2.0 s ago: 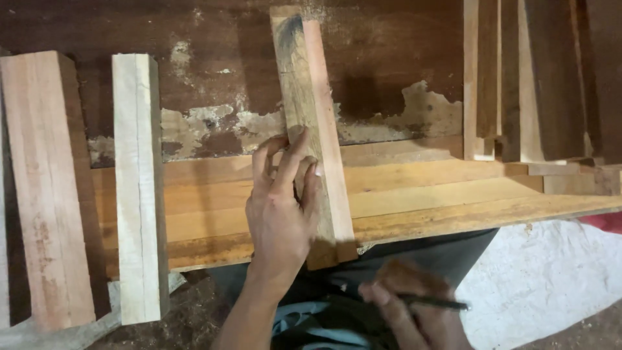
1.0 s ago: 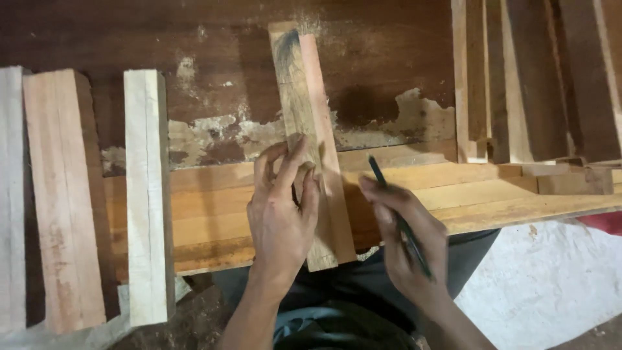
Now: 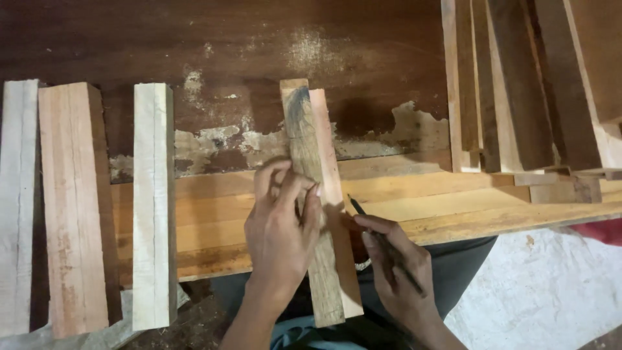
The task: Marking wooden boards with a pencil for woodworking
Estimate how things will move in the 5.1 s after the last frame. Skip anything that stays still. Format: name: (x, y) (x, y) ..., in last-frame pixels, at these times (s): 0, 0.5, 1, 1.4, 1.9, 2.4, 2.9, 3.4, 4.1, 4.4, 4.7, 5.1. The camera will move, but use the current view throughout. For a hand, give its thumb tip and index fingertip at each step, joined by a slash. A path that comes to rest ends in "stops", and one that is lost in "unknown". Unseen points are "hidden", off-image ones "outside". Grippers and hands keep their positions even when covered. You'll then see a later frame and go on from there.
dark green pencil: (387, 246) (375, 183) (399, 260) (373, 180) (409, 250) (378, 212) (392, 213) (368, 225) (370, 225) (392, 174) (363, 127) (355, 129)
thin wooden strip with dark stain: (312, 203) (313, 201) (311, 201) (313, 200) (312, 199) (312, 200) (312, 199) (313, 225) (314, 226) (313, 228) (312, 224) (314, 222)
pink wooden board: (330, 202) (331, 199) (331, 199) (331, 199) (331, 199) (331, 199) (331, 199) (334, 224) stops
left hand: (315, 192)/(308, 191) (309, 191)/(312, 164) (309, 188)/(314, 162) (310, 190)/(311, 165) (305, 194)/(313, 162) (307, 198)/(312, 161) (309, 184)/(314, 161) (314, 208)/(312, 183) (307, 159)/(302, 130) (302, 166)/(299, 139) (301, 164)/(301, 143) (303, 164)/(304, 142)
right hand: (370, 237)/(359, 218) (359, 176)/(340, 166) (376, 244)/(352, 249) (355, 173)/(338, 165) (375, 236)/(356, 235) (356, 204)/(341, 192) (377, 211)/(364, 188) (353, 222)/(346, 197) (356, 221)/(346, 197) (370, 167)/(354, 149) (343, 124)/(336, 113) (336, 123)/(326, 115)

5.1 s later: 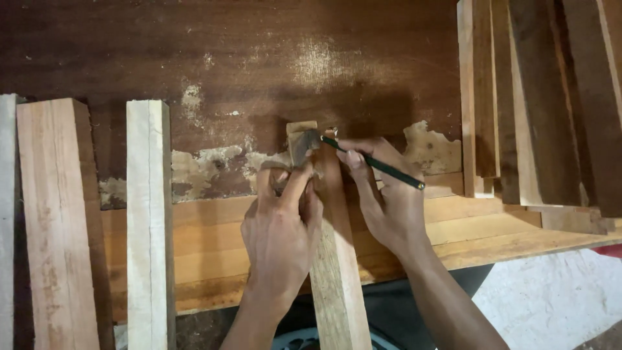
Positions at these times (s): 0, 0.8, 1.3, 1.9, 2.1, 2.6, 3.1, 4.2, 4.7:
dark green pencil: (372, 162) (373, 159) (399, 200) (380, 198) (397, 267) (383, 214) (404, 346) (357, 236) (357, 234)
thin wooden strip with dark stain: (323, 254) (322, 255) (322, 254) (321, 253) (321, 252) (320, 254) (321, 255) (282, 237) (274, 232)
pink wooden board: (343, 253) (343, 253) (343, 253) (343, 253) (343, 253) (343, 253) (343, 253) (329, 255) (330, 256)
left hand: (312, 190)/(313, 167) (308, 196)/(312, 165) (312, 198)/(309, 168) (308, 201)/(312, 161) (312, 185)/(313, 158) (306, 195)/(315, 157) (309, 186)/(313, 158) (294, 216)/(262, 182) (294, 218)/(258, 184)
right hand: (352, 155)/(340, 144) (358, 155)/(340, 139) (382, 189)/(361, 191) (366, 192)/(350, 178) (378, 252)/(353, 240) (369, 210)/(351, 195) (398, 338)/(374, 317) (354, 264)/(335, 219) (352, 265)/(336, 218)

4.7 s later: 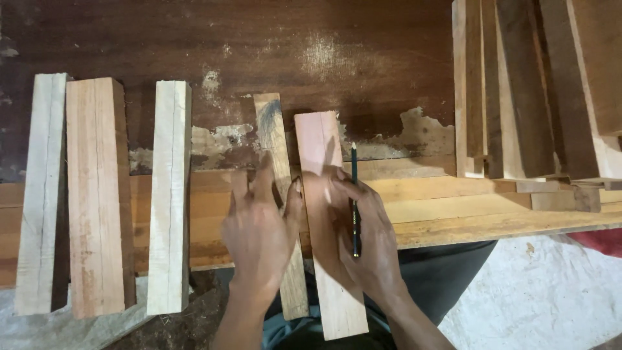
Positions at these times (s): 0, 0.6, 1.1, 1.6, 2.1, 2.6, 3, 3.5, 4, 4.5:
dark green pencil: (355, 200) (374, 201) (223, 200) (92, 185) (110, 181) (45, 176) (124, 162) (135, 166) (91, 166) (238, 156)
pink wooden board: (330, 224) (339, 216) (197, 221) (93, 212) (98, 208) (36, 204) (28, 208) stops
grey-white wooden board: (42, 193) (42, 193) (42, 193) (42, 193) (41, 193) outside stops
cream-white wooden board: (168, 197) (168, 197) (168, 197) (168, 197) (168, 197) (168, 197) (166, 198) (156, 195) (104, 203) (92, 202)
left hand: (299, 188)/(268, 156) (343, 221)/(315, 176) (189, 233)/(147, 177) (78, 213)/(47, 171) (78, 210)/(50, 177) (13, 205)/outside (78, 212)/(43, 175) (165, 235)/(137, 202) (96, 229)/(87, 200) (215, 192)/(213, 154)
right hand: (350, 230)/(335, 183) (346, 217)/(354, 178) (197, 220)/(191, 174) (90, 214)/(54, 166) (125, 220)/(74, 158) (21, 219)/(18, 156) (105, 184)/(95, 137) (124, 187)/(112, 148) (78, 186)/(63, 153) (217, 161)/(203, 130)

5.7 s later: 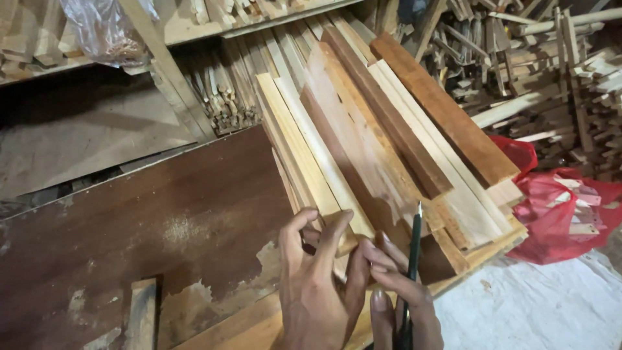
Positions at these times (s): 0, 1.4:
dark green pencil: (411, 277) outside
narrow pale yellow board: (305, 160) (181, 345)
left hand: (361, 256)/(347, 214) outside
right hand: (383, 295)/(370, 275) outside

